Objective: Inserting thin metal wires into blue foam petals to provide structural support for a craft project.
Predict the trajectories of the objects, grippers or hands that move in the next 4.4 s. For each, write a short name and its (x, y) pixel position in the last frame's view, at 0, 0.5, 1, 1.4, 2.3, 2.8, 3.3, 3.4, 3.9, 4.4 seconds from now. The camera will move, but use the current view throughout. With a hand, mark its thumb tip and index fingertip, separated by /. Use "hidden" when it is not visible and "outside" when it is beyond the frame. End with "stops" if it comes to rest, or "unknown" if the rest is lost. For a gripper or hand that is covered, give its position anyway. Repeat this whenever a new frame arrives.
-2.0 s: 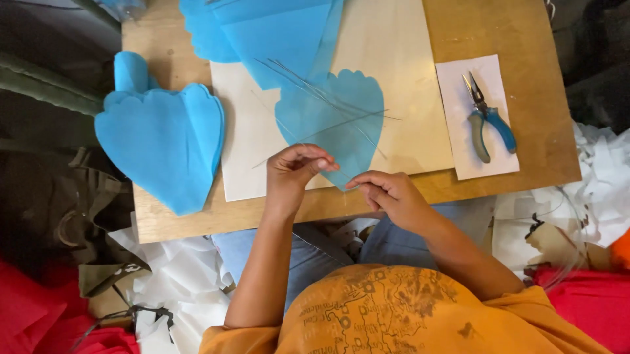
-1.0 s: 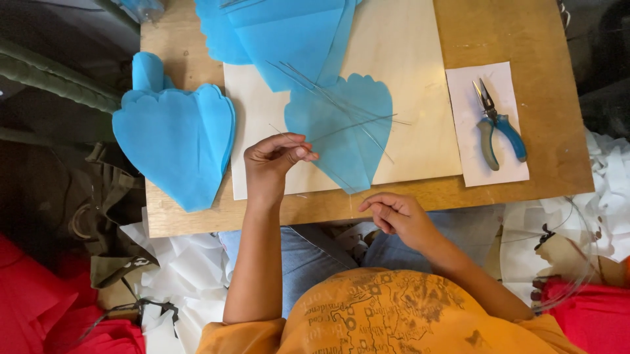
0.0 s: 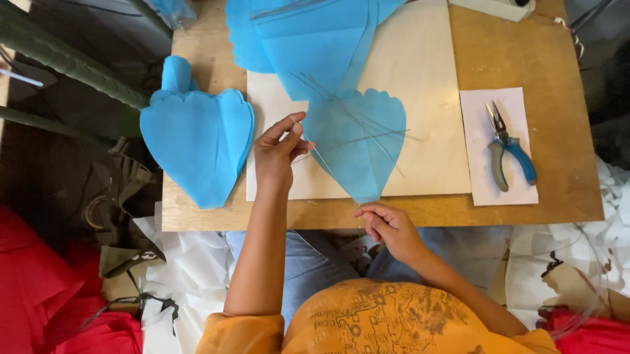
thin metal wire: (328, 169) (323, 163) (325, 161) (335, 165) (450, 93) (486, 98) (385, 171) (384, 171) (359, 168) (356, 169)
thin metal wire: (357, 116) (357, 116) (357, 116) (357, 116) (363, 119) (381, 74) (383, 169) (382, 169) (358, 166) (356, 166)
left hand: (298, 128)/(301, 117) (285, 124)/(289, 114) (254, 116)/(255, 108) (266, 122)/(265, 107) (350, 104)/(350, 112) (366, 69)/(376, 69) (391, 173)/(386, 168) (390, 179)/(384, 173) (352, 160)/(351, 155) (344, 153)/(343, 152)
right hand: (367, 215)/(356, 214) (370, 206)/(358, 204) (395, 199)/(385, 200) (405, 206)/(394, 204) (452, 194)/(442, 190) (494, 192)/(479, 184) (418, 206)/(411, 202) (416, 209)/(408, 206) (412, 222)/(403, 221) (410, 227)/(399, 227)

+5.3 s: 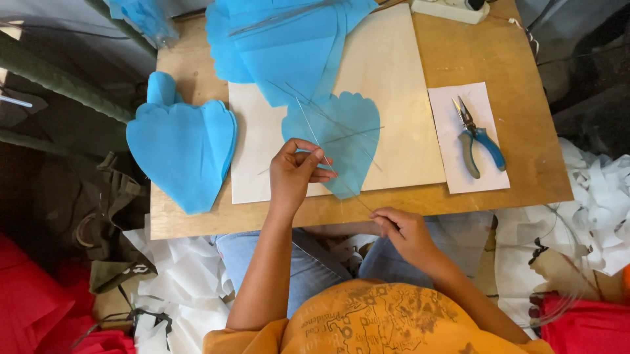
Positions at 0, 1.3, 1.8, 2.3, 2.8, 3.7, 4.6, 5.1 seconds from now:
thin metal wire: (327, 160) (323, 164) (320, 158) (322, 156) (324, 160) (318, 165) (321, 165) (340, 166)
left hand: (320, 152)/(317, 151) (318, 154)/(315, 149) (319, 147)/(317, 144) (319, 146)/(317, 143) (318, 153)/(316, 150) (323, 158)/(320, 154) (319, 157)/(316, 152) (339, 161)/(336, 155)
right hand: (376, 219)/(370, 215) (379, 225)/(367, 216) (379, 222)/(365, 210) (380, 221)/(368, 209) (376, 222)/(367, 209) (376, 226)/(362, 218) (370, 220)/(358, 220) (365, 149)/(359, 142)

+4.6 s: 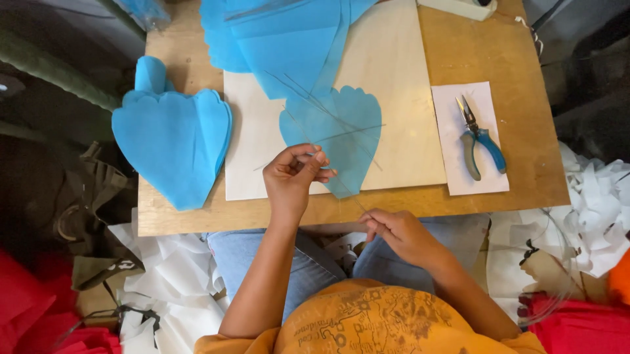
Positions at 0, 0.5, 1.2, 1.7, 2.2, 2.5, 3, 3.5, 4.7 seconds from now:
thin metal wire: (326, 167) (344, 166) (348, 161) (347, 154) (344, 151) (345, 150) (343, 143) (347, 144) (357, 140)
thin metal wire: (324, 164) (345, 166) (346, 163) (346, 156) (342, 152) (343, 151) (340, 145) (345, 145) (354, 141)
left hand: (322, 156)/(318, 150) (343, 161)/(340, 154) (352, 159)/(348, 147) (349, 153)/(347, 142) (344, 144)/(341, 130) (344, 140)/(341, 128) (345, 141)/(341, 131) (347, 148)/(346, 145) (376, 173)/(376, 169)
right hand: (371, 222)/(359, 220) (372, 150)/(366, 141) (336, 117)/(325, 109) (332, 124)/(328, 110) (332, 115)/(322, 92) (333, 114)/(320, 99) (327, 110)/(320, 102) (333, 98)/(327, 75) (365, 142)/(361, 143)

